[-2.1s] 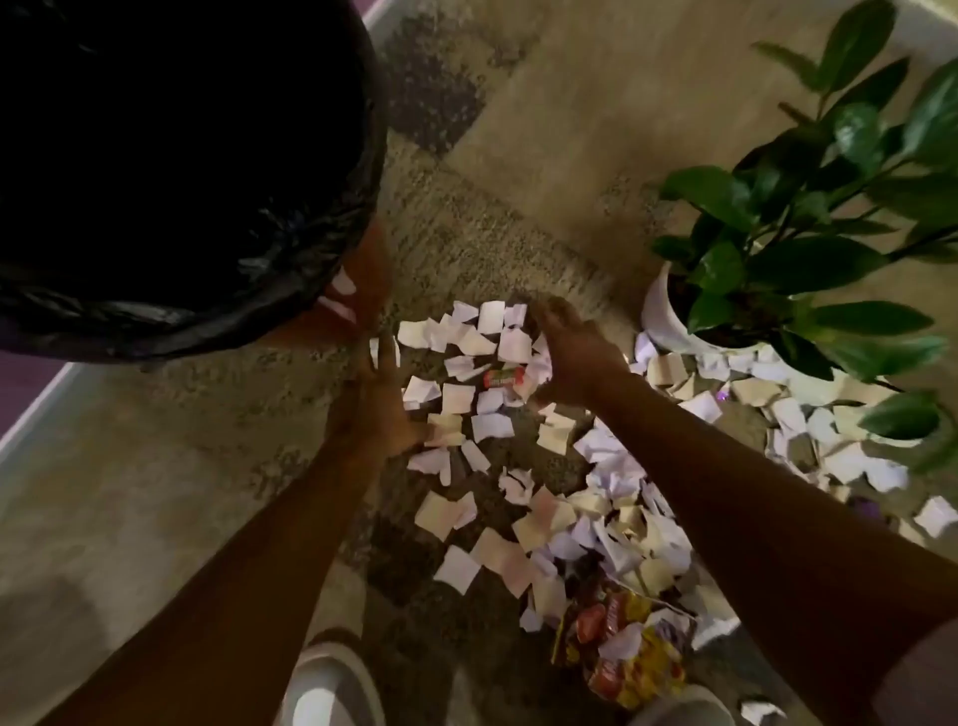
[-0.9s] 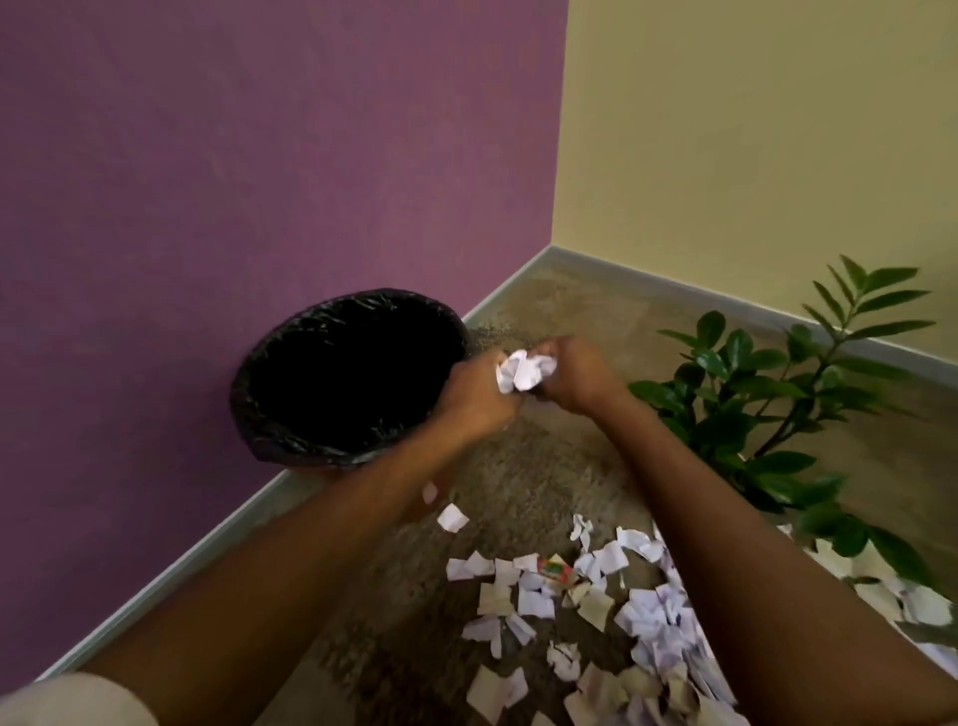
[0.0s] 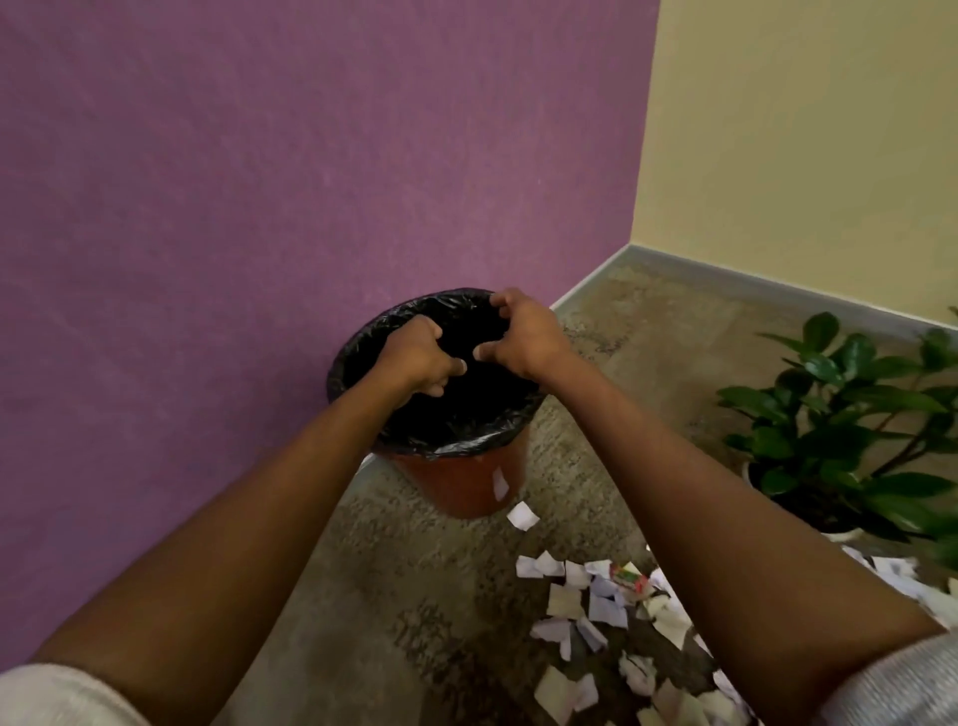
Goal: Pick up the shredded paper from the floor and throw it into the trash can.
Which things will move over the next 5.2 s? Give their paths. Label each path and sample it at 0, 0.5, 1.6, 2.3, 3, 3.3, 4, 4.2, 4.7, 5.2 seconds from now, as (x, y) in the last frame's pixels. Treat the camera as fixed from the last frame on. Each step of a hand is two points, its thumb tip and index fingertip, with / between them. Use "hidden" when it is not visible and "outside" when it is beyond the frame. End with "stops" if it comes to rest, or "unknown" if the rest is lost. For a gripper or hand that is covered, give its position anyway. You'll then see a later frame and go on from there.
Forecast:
handful of paper scraps: (584, 575) (584, 575) (602, 578) (624, 591) (627, 398) (536, 316) hidden hidden hidden hidden
handful of paper scraps: hidden hidden hidden hidden hidden hidden (631, 636) (631, 636) (631, 636) (653, 636)
left hand: (470, 364)/(446, 333) (631, 444)/(635, 420) (551, 578)/(553, 522) (598, 584)/(592, 566) (609, 404)/(605, 393) (527, 330)/(522, 322) (496, 358)/(487, 330) (546, 349)/(537, 319) (629, 590)/(634, 525) (588, 675)/(584, 561)
right hand: (477, 350)/(499, 300) (638, 414)/(647, 379) (652, 593)/(650, 531) (650, 605)/(642, 605) (626, 415)/(631, 405) (540, 338)/(542, 325) (525, 351)/(523, 318) (570, 363)/(571, 330) (676, 585)/(680, 532) (722, 687)/(734, 597)

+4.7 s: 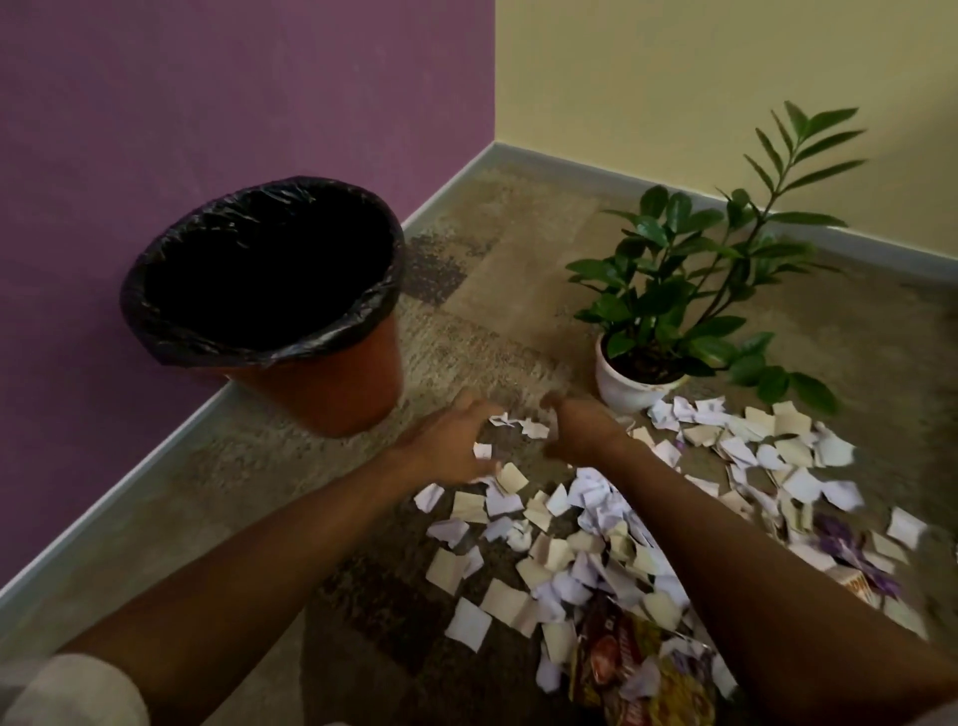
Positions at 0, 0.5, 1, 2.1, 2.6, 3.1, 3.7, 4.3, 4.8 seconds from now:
handful of paper scraps: (516, 503) (526, 501) (521, 492) (511, 351) (392, 225) (305, 277) hidden hidden hidden
left hand: (501, 465)/(504, 408) (474, 548)/(465, 453) (510, 517)/(507, 462) (496, 378)/(484, 362) (404, 275)/(382, 274) (304, 286)/(289, 266) (320, 263)/(308, 222) (502, 353)/(504, 331) (516, 551)/(500, 475)
right hand: (543, 454)/(546, 408) (584, 528)/(593, 455) (539, 500)/(527, 466) (533, 357)/(531, 355) (408, 215)/(414, 222) (323, 251)/(311, 217) (381, 241)/(329, 217) (519, 354)/(509, 353) (607, 562)/(593, 463)

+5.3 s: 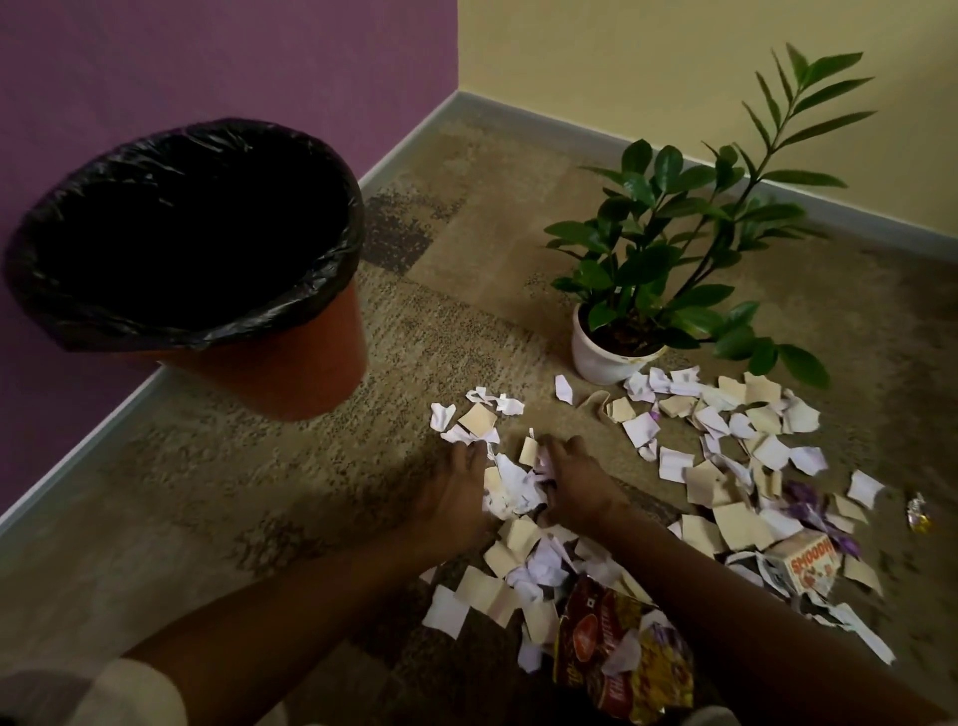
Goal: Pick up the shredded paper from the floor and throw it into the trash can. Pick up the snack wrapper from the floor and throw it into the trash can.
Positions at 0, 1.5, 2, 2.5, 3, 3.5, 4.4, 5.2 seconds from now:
handful of paper scraps: (513, 482) (475, 320) (342, 123) (238, 243) hidden hidden hidden hidden
red and yellow snack wrapper: (621, 653) (621, 653) (621, 653) (621, 653) (621, 653) (621, 653) (597, 635) (541, 468)
left hand: (492, 505)/(477, 435) (471, 336)/(468, 330) (341, 164)/(330, 143) (243, 247)/(227, 211) (340, 236)/(328, 177) (451, 604)/(455, 481) (543, 583)/(548, 503) (483, 458)/(470, 398)
right hand: (538, 520)/(541, 435) (484, 334)/(486, 325) (345, 154)/(348, 138) (263, 228)/(248, 190) (392, 259)/(381, 250) (556, 544)/(540, 456) (606, 601)/(592, 501) (565, 450)/(585, 405)

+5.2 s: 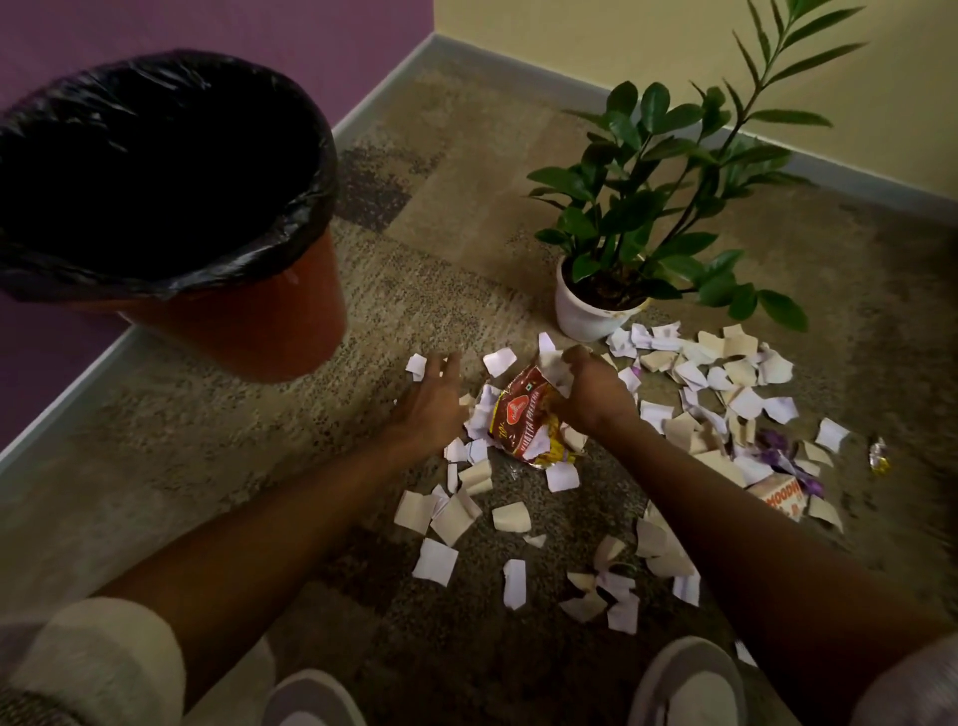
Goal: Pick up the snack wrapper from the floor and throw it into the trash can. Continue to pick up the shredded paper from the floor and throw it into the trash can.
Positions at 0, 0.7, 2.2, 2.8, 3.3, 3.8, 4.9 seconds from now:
red and yellow snack wrapper: (525, 419) (529, 414) (184, 140) (222, 263) stops
left hand: (467, 416)/(453, 356) (519, 431)/(522, 383) (165, 161)/(164, 145) (193, 85)/(226, 89) (438, 359)/(437, 327) (432, 414)/(418, 338) (466, 386)/(458, 367)
right hand: (549, 405)/(569, 361) (515, 408)/(519, 396) (181, 151)/(177, 130) (318, 113)/(273, 16) (501, 297)/(485, 276) (529, 404)/(538, 333) (478, 385)/(472, 371)

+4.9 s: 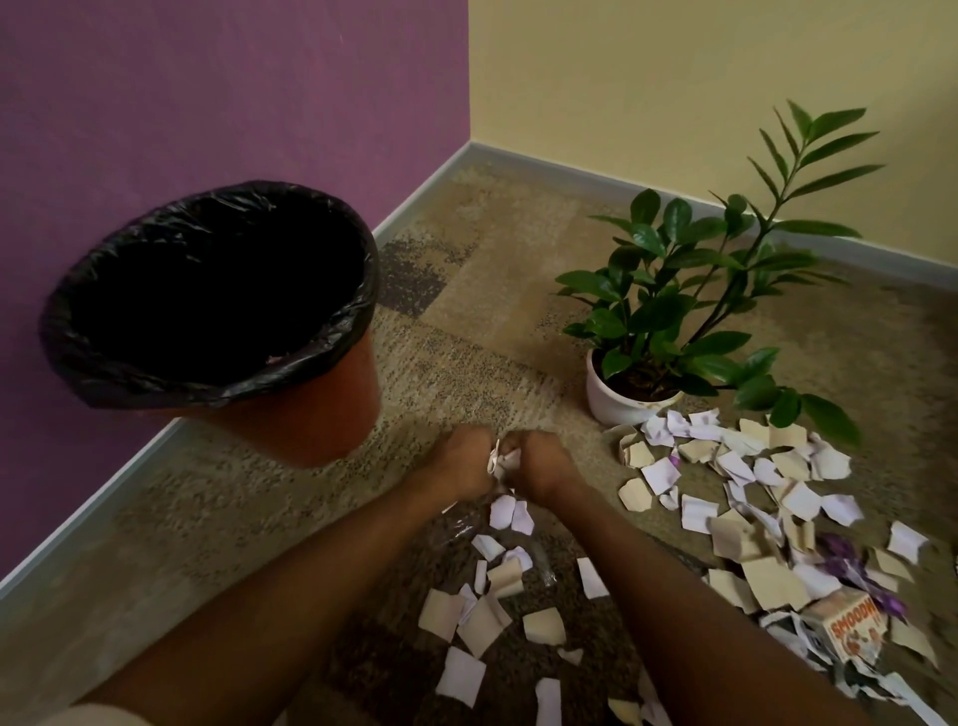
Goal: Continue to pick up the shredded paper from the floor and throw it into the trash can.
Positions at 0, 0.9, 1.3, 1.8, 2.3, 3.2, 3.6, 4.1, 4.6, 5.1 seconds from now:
handful of paper scraps: (500, 463) (292, 242) (297, 289) hidden hidden hidden hidden hidden hidden hidden
handful of paper scraps: hidden (499, 512) (499, 512) (499, 512) (499, 512) (498, 538) (490, 568) (492, 547) (474, 412) (318, 250)
left hand: (496, 477)/(488, 456) (306, 296)/(288, 264) (297, 312)/(287, 258) (448, 399)/(448, 340) (450, 481)/(455, 410) (483, 577)/(477, 500) (475, 634)/(470, 524) (470, 558)/(473, 538) (466, 408)/(468, 399) (311, 219)/(316, 207)
right hand: (508, 476)/(502, 461) (296, 264)/(301, 224) (297, 254)/(308, 213) (459, 305)/(451, 294) (534, 488)/(535, 445) (505, 578)/(502, 502) (510, 619)/(503, 526) (520, 572)/(511, 555) (495, 430)/(496, 424) (362, 286)/(366, 276)

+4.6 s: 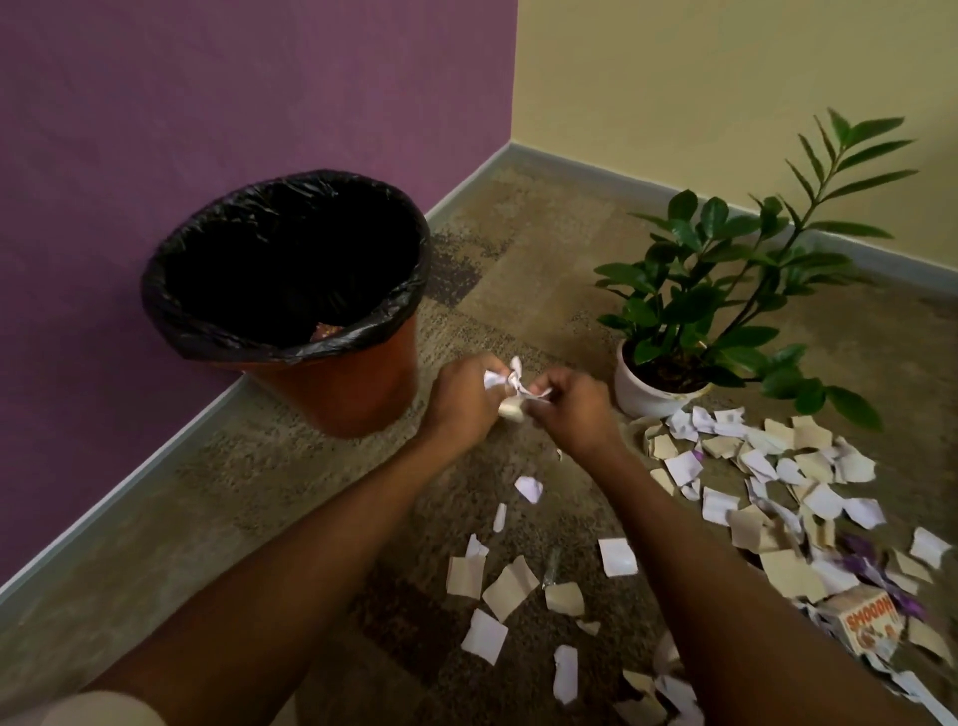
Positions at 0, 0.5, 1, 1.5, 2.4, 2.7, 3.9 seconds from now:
handful of paper scraps: (512, 388) (390, 227) (330, 307) hidden hidden hidden hidden
handful of paper scraps: (512, 594) (512, 594) (512, 594) (512, 594) (521, 600) (519, 582) (511, 500)
left hand: (504, 385)/(505, 377) (383, 200)/(388, 190) (316, 250)/(308, 250) (392, 234)/(391, 249) (492, 682)/(484, 530) (493, 622)/(471, 507) (520, 509)/(509, 474)
right hand: (529, 407)/(531, 401) (422, 262)/(428, 253) (378, 271)/(357, 228) (461, 285)/(448, 268) (612, 651)/(599, 515) (580, 701)/(562, 553) (513, 501)/(507, 476)

